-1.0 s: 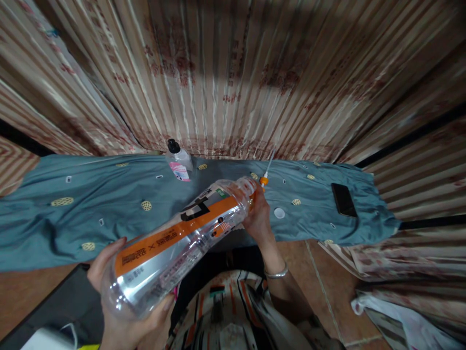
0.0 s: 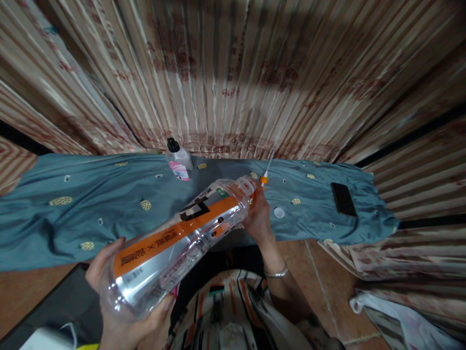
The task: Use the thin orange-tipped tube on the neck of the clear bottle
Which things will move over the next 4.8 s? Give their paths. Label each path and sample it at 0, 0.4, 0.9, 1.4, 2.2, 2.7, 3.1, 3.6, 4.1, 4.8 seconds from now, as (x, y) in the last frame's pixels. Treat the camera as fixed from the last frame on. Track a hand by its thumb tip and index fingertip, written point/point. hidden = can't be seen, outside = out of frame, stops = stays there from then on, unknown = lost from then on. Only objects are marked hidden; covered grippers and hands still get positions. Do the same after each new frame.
left hand: (172, 284)/(118, 248) (171, 285)/(120, 249) (171, 286)/(117, 249) (171, 286)/(124, 250) (175, 285)/(115, 251) (173, 287)/(111, 253) (173, 287)/(110, 253) (173, 290)/(113, 252) (171, 290)/(110, 253) (172, 292)/(109, 256)

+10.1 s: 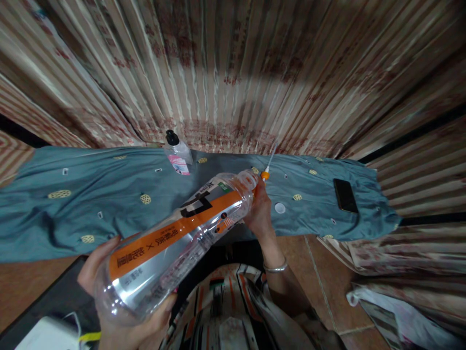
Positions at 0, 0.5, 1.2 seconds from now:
left hand: (173, 287)/(105, 250) (167, 288)/(115, 247) (177, 286)/(110, 249)

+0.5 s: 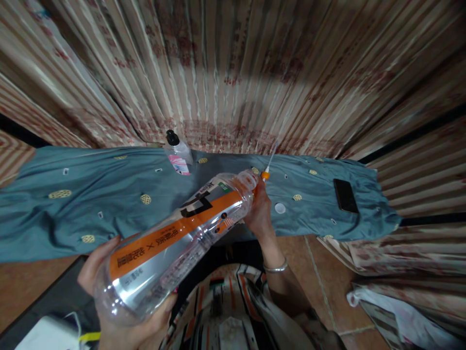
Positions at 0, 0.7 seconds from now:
left hand: (167, 288)/(115, 247) (177, 286)/(110, 248)

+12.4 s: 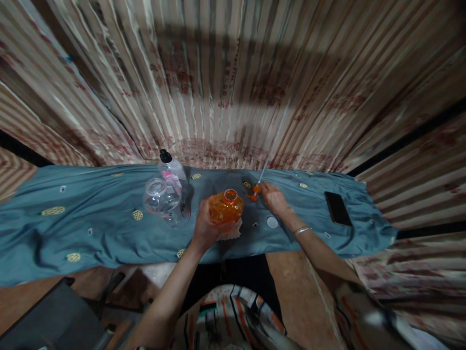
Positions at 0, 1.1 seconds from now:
orange pump head with thin tube: (257, 189) (402, 193)
right hand: (265, 193)/(258, 186) (393, 199)/(395, 182)

